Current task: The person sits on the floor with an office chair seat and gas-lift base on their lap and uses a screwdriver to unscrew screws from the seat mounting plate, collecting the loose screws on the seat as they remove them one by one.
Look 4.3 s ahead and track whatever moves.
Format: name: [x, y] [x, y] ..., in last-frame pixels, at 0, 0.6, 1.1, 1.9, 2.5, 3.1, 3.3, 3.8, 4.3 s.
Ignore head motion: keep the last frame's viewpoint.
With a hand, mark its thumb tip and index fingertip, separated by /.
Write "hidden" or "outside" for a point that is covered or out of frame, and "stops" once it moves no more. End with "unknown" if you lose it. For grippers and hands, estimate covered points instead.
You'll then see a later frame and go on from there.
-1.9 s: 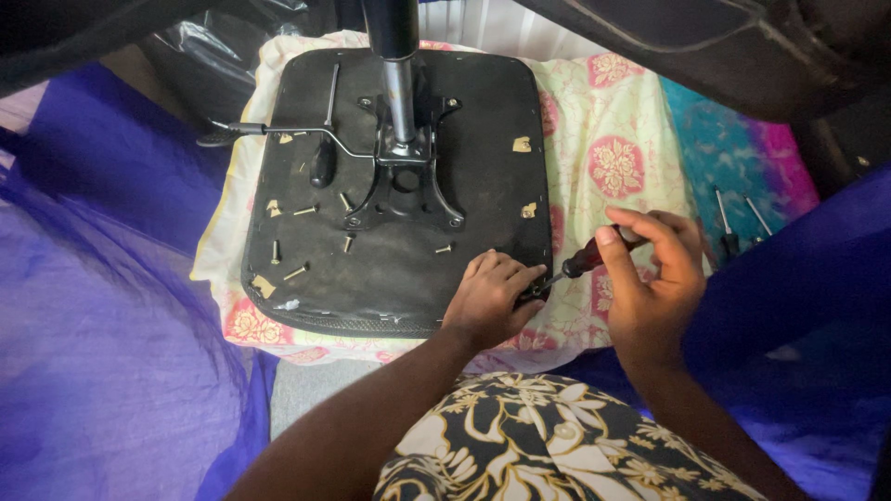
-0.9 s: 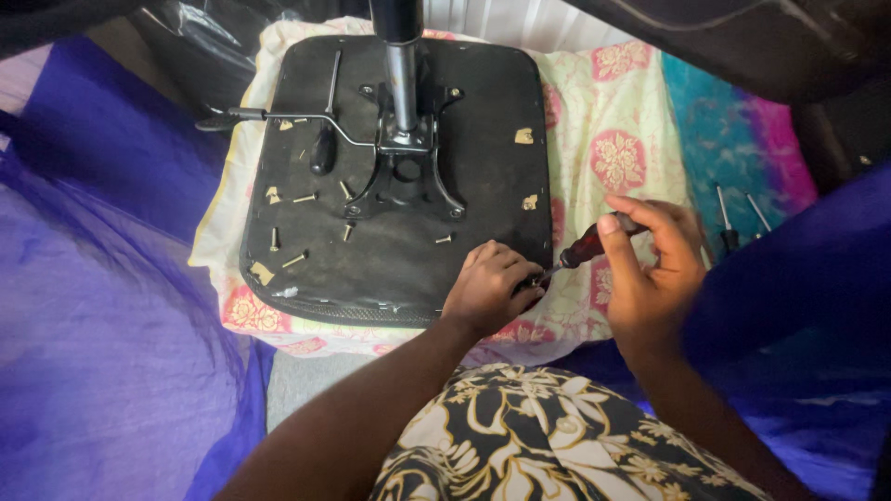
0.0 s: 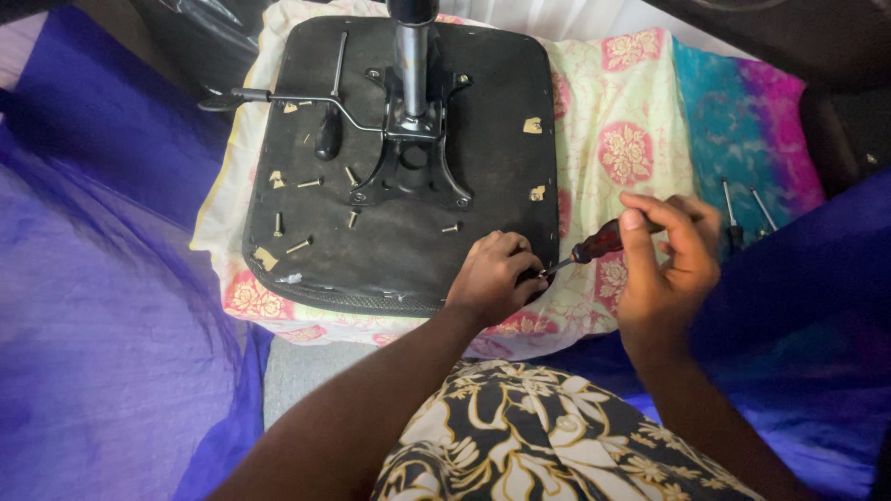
red and black screwdriver: [599, 244] [601, 240] [603, 233] [626, 216] [631, 235] [680, 191] [697, 170] [613, 208] [605, 192]
black star-shaped chair base: [738, 22] [738, 22] [738, 22] [738, 22] [738, 22] outside [117, 42] [207, 58] [207, 58]
small metal screw: [542, 276] [543, 274] [540, 276] [515, 233] hidden hidden hidden hidden hidden
left hand: [543, 285]/[537, 272] [543, 286]/[538, 273] [542, 287]/[542, 272] [518, 239]/[512, 232] [528, 249]/[525, 237] [534, 255]/[530, 242] [535, 258]/[530, 243] [534, 223]/[531, 201] [532, 238]/[533, 197]
right hand: [628, 213]/[633, 199] [622, 212]/[633, 191] [634, 210]/[651, 182] [712, 192]/[702, 187] [652, 149]/[666, 147] [788, 63]/[782, 70] [842, 7]/[812, 31] [622, 176]/[641, 155] [620, 173]/[640, 159]

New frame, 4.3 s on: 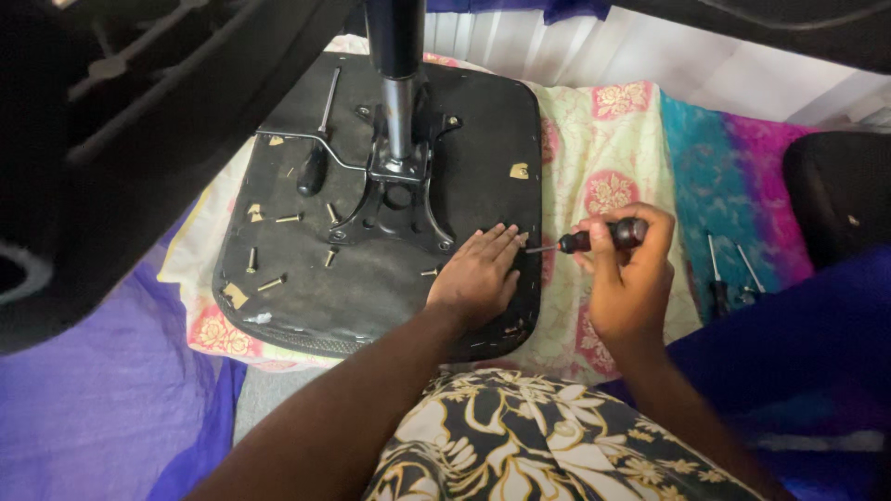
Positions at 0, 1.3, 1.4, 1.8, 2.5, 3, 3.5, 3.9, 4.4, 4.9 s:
red and black screwdriver: [582, 241] [565, 216] [564, 213] [565, 211] [567, 216] [552, 219] [546, 211] [555, 214] [560, 198] [548, 193]
right hand: [597, 225]/[617, 212] [580, 188]/[587, 178] [573, 188]/[594, 160] [570, 188]/[593, 169] [579, 205]/[587, 194] [556, 217]/[580, 217] [564, 212]/[546, 199] [548, 212]/[564, 174] [548, 203]/[545, 152] [561, 168]/[570, 139]

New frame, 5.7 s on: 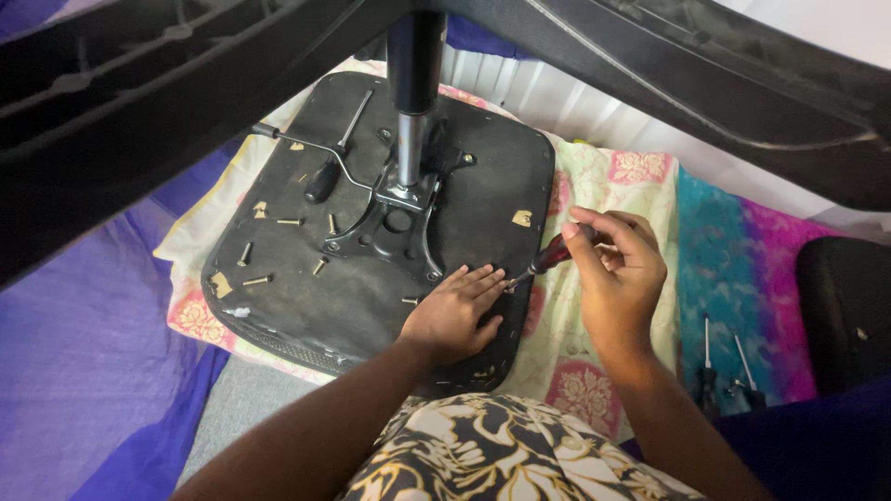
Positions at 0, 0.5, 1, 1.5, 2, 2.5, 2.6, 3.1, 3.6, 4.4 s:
right hand: [571, 230]/[577, 213] [571, 237]/[582, 212] [573, 248]/[587, 213] [575, 246]/[582, 214] [578, 246]/[580, 217] [582, 247]/[593, 218] [597, 244]/[592, 215] stops

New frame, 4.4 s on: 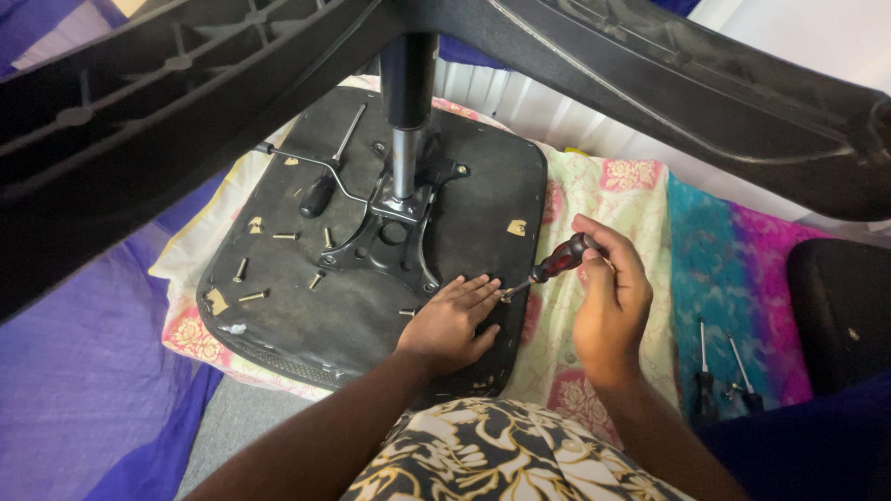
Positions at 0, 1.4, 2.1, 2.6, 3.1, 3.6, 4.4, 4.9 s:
right hand: [588, 250]/[579, 222] [589, 253]/[581, 231] [582, 246]/[585, 219] [583, 245]/[593, 216] [588, 249]/[586, 218] [598, 245]/[590, 221] [574, 238]/[579, 223] [578, 237]/[578, 216]

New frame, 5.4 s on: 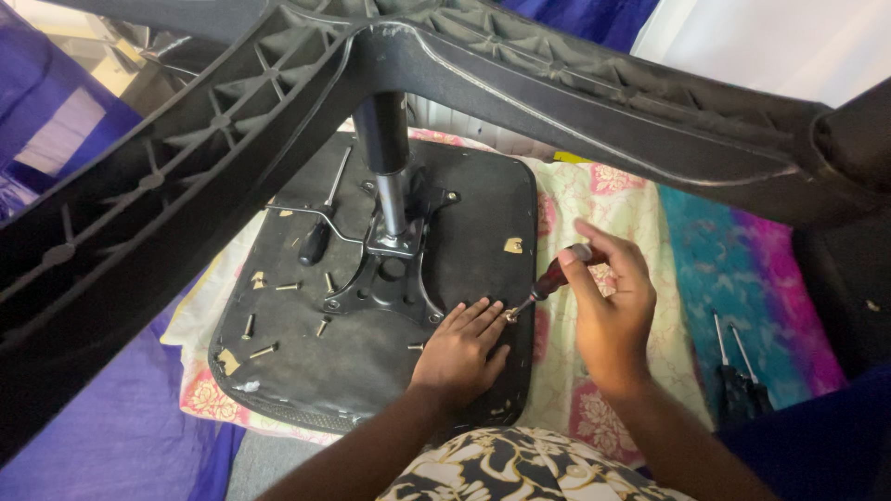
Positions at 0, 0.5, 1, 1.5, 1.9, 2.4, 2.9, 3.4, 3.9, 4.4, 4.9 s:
right hand: [567, 256]/[577, 226] [571, 256]/[578, 226] [586, 251]/[580, 223] [589, 250]/[574, 230] [572, 245]/[583, 214] [577, 251]/[590, 221] [573, 251]/[577, 228] [564, 246]/[568, 225] [550, 248]/[554, 220] [553, 250]/[556, 228] [563, 241]/[567, 225]

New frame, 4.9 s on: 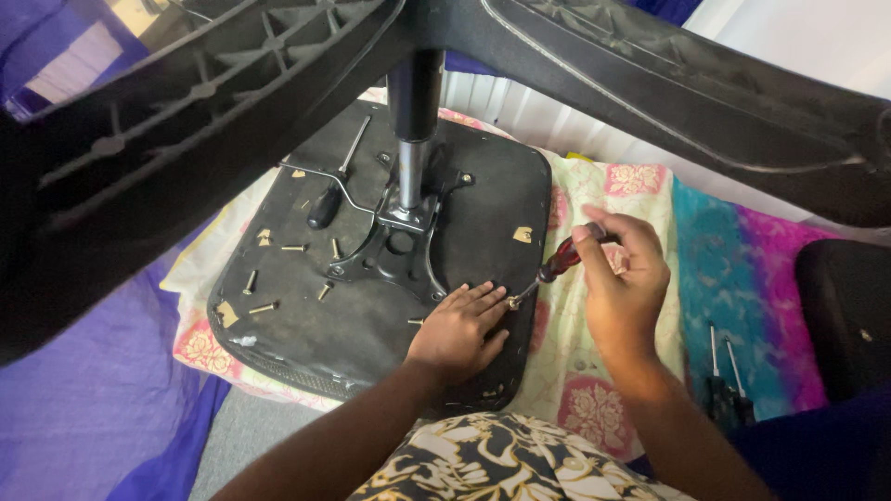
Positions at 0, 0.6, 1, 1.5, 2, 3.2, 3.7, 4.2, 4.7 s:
red and black screwdriver: [558, 262] [561, 263] [558, 259] [561, 256] [557, 250] [537, 263] [555, 268] [578, 257] [580, 231]
black star-shaped chair base: [418, 17] [418, 17] [418, 17] [418, 17] [418, 17] [418, 17] [418, 17] [418, 17] [347, 69]
left hand: [503, 336]/[505, 302] [506, 333]/[507, 300] [506, 333]/[508, 300] [507, 332]/[508, 297] [508, 332]/[508, 299] [510, 324]/[505, 292] [510, 309]/[502, 305] [506, 308]/[500, 284] [502, 308]/[497, 292]
right hand: [581, 234]/[588, 219] [597, 238]/[592, 216] [582, 238]/[591, 206] [593, 239]/[579, 215] [587, 222]/[576, 194] [538, 250]/[544, 220] [575, 241]/[580, 217] [593, 234]/[607, 223] [573, 232]/[719, 171]

